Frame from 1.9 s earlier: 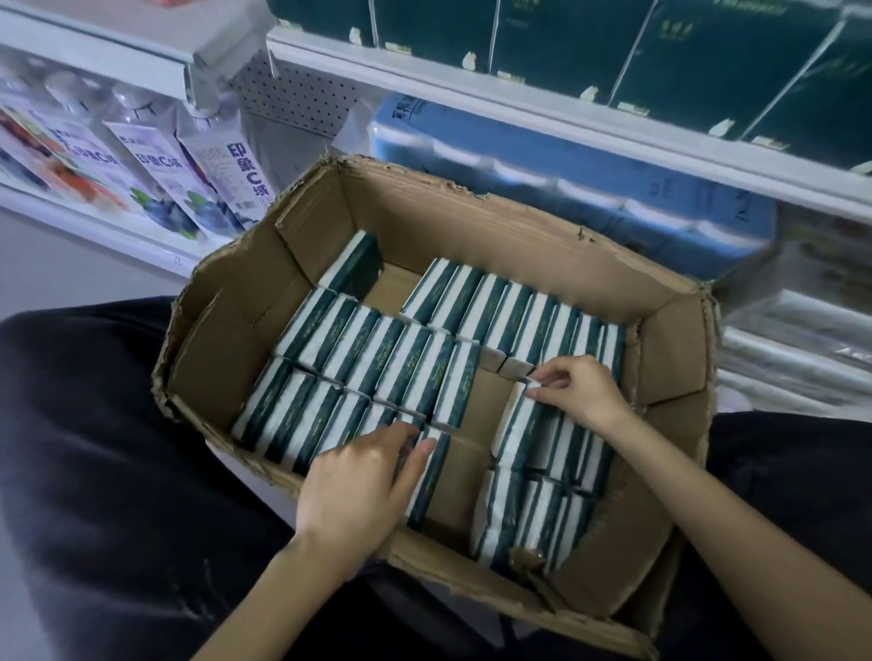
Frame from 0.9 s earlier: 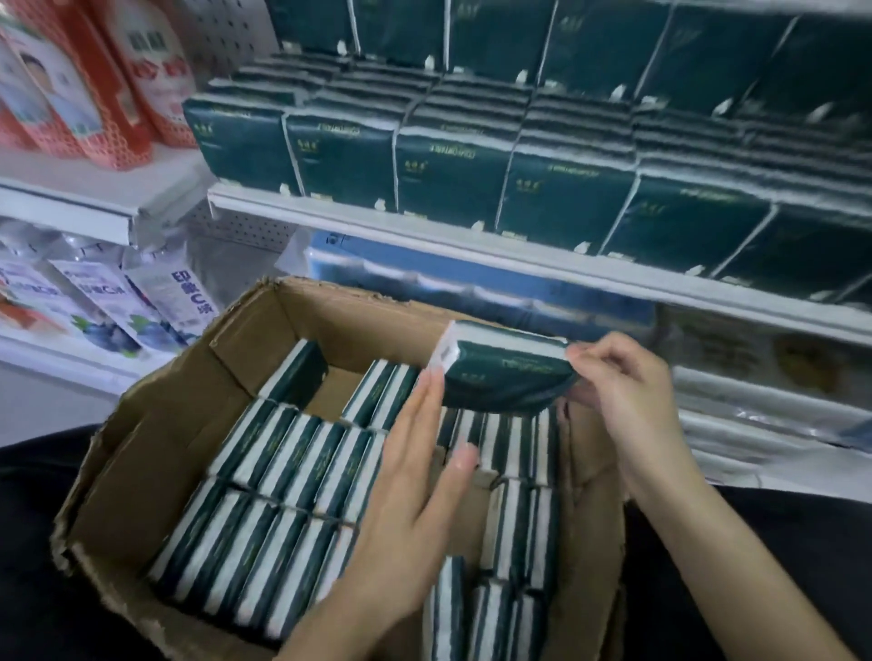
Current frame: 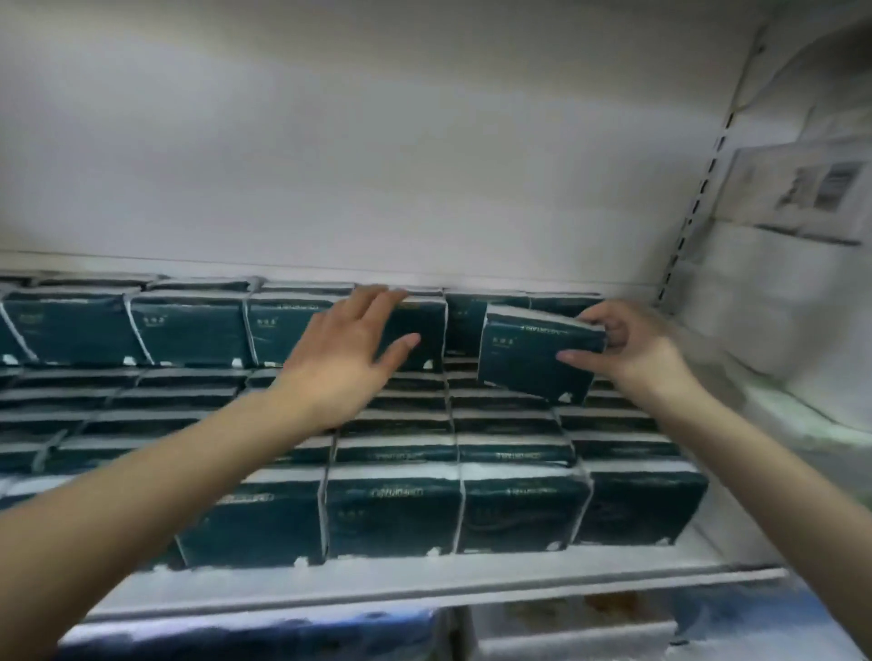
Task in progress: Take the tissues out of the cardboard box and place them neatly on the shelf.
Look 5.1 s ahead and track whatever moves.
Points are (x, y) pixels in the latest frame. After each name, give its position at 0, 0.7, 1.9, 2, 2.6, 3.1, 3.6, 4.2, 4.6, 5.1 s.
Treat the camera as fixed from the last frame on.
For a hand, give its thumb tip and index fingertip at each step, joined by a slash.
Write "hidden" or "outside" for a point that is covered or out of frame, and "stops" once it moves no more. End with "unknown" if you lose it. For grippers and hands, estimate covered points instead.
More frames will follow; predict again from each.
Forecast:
green and white tissue pack: (538, 354) (494, 334) hidden hidden hidden hidden (490, 332) stops
green and white tissue pack: hidden hidden outside outside outside outside outside (628, 439) (602, 340) (574, 334)
left hand: (417, 332)/(407, 288) (400, 325)/(388, 279) unknown
right hand: (553, 354)/(575, 323) (502, 338)/(536, 296) outside outside outside outside outside (644, 425)/(674, 383) (617, 333)/(637, 304) (578, 341)/(608, 303)

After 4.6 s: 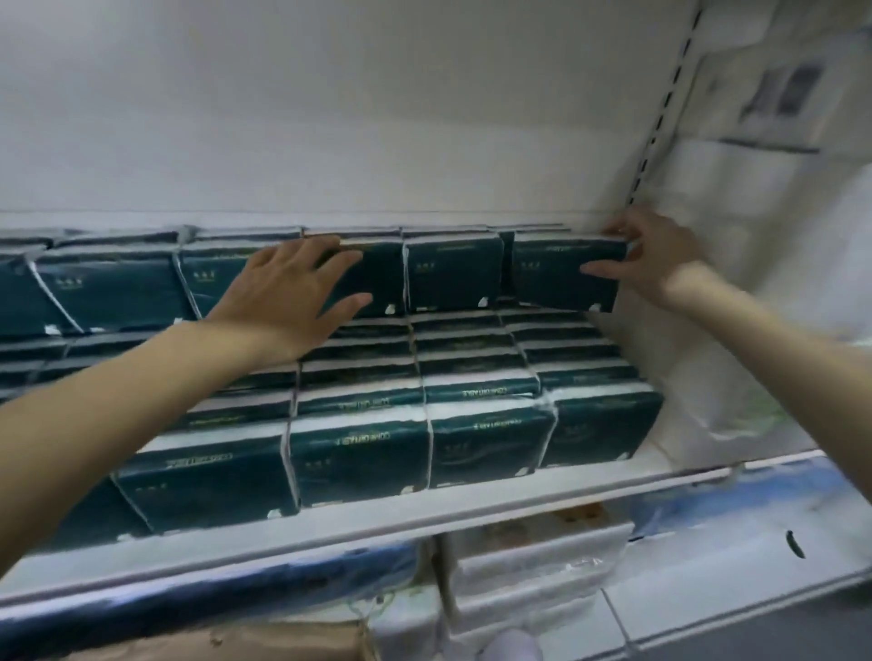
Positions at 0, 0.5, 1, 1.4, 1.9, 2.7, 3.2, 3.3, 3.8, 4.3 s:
green and white tissue pack: (565, 270) (539, 267) (515, 267) (465, 356) hidden hidden hidden hidden hidden hidden
left hand: (369, 293)/(359, 246) (371, 290)/(354, 255) (337, 307)/(329, 255) (114, 515)/(131, 413) outside outside outside outside outside unknown
right hand: (580, 262)/(601, 230) (542, 273)/(572, 233) (479, 268)/(507, 207) (153, 534)/(191, 413) outside outside outside outside outside outside

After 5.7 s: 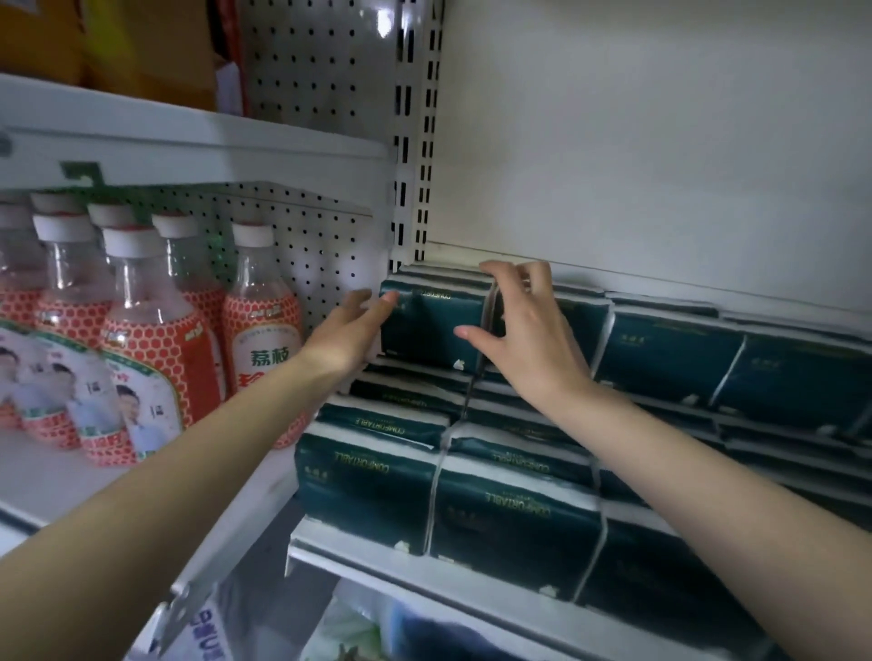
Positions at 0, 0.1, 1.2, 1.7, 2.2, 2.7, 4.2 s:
green and white tissue pack: hidden hidden outside outside outside outside (586, 363)
right hand: (455, 324)/(479, 262) (466, 324)/(494, 258) outside outside outside outside (603, 369)/(655, 330)

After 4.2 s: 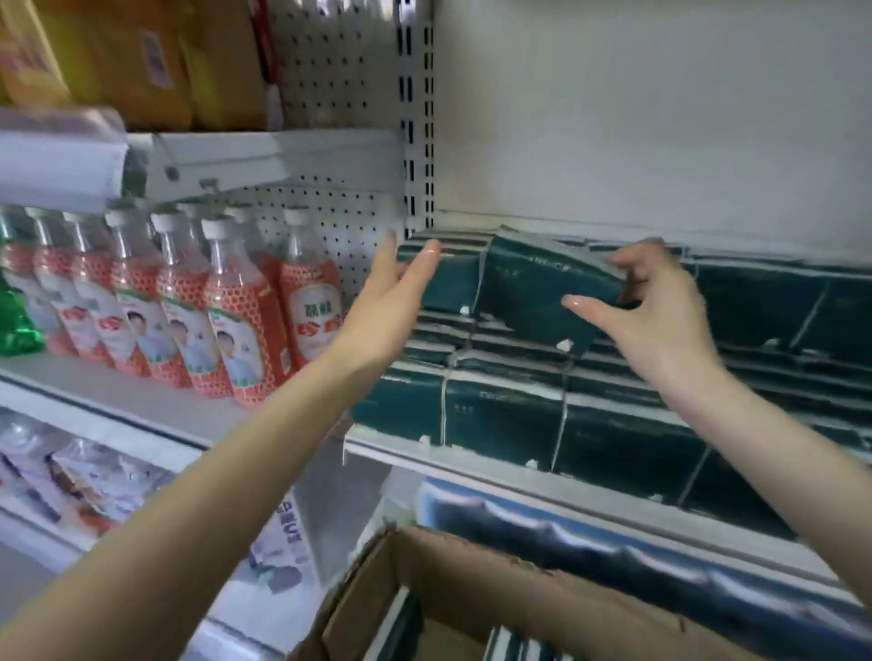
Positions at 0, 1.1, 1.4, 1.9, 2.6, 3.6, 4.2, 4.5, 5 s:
green and white tissue pack: outside outside outside outside outside outside (669, 321) (648, 295) (637, 301)
left hand: (440, 240)/(401, 219) (440, 342)/(407, 301) (452, 651)/(414, 552) outside outside outside/(547, 587) (554, 261)/(521, 214) (551, 283)/(543, 234) (566, 287)/(560, 226)
right hand: (559, 294)/(599, 263) (548, 372)/(571, 329) (497, 625)/(506, 597) outside outside (785, 656)/(779, 606) (697, 320)/(726, 277) (675, 291)/(694, 261) (676, 297)/(720, 254)

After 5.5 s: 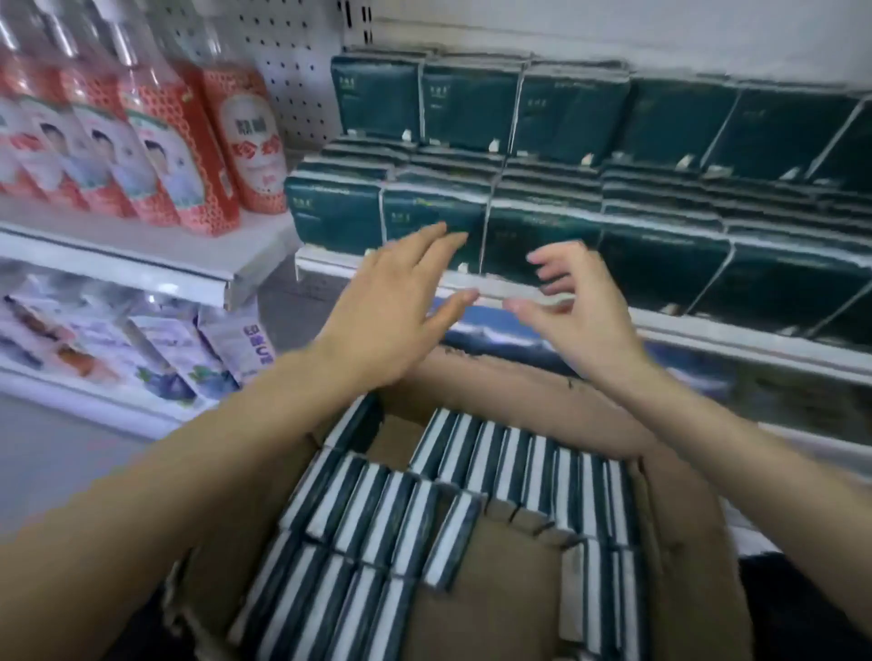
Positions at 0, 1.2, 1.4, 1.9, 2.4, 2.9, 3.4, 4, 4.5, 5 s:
green and white tissue pack: (452, 540) (432, 637) outside (452, 563) (642, 322) (818, 152) (704, 107) (753, 91) stops
open brown cardboard box: (456, 532) (456, 532) (456, 532) (456, 532) (456, 532) (456, 532) (456, 532) (456, 532) (486, 595) (494, 588)
left hand: (473, 289)/(456, 240) (372, 567)/(362, 543) (372, 562)/(362, 546) (365, 546)/(378, 527) (575, 347)/(550, 274) (686, 133)/(668, 105) (616, 105)/(599, 70) (624, 168)/(611, 111) (320, 451)/(287, 400) (267, 525)/(238, 490)
right hand: (504, 301)/(526, 261) (434, 613)/(449, 574) (431, 634)/(452, 615) (475, 517)/(499, 525) (660, 329)/(695, 300) (837, 156)/outside (728, 90)/(758, 63) (702, 169)/(734, 117) (422, 520)/(433, 478) (409, 539)/(426, 482)

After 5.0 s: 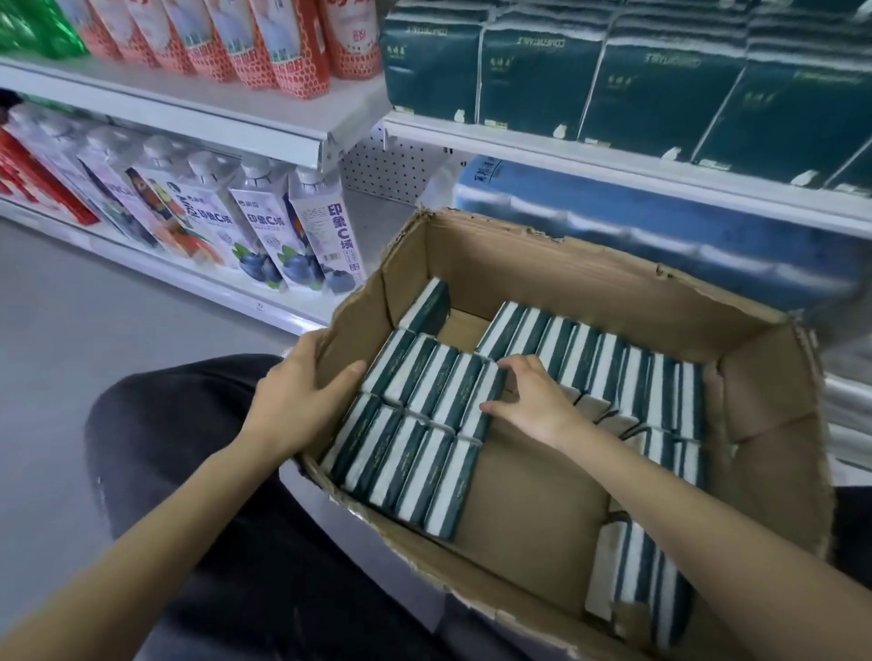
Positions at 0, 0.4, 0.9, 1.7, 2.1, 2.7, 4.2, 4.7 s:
green and white tissue pack: (482, 401) (496, 415) (507, 422) (531, 445) (638, 353) outside outside outside
open brown cardboard box: (559, 443) (576, 442) (588, 438) (596, 435) (592, 412) stops
left hand: (360, 360)/(334, 333) (401, 411)/(366, 358) (428, 411)/(376, 364) (421, 376)/(372, 321) (603, 354)/(582, 301) outside outside (524, 249)/(498, 215)
right hand: (478, 402)/(495, 359) (481, 409)/(498, 366) (494, 412)/(510, 371) (557, 430)/(566, 433) (674, 345)/(683, 357) outside outside (532, 313)/(538, 276)

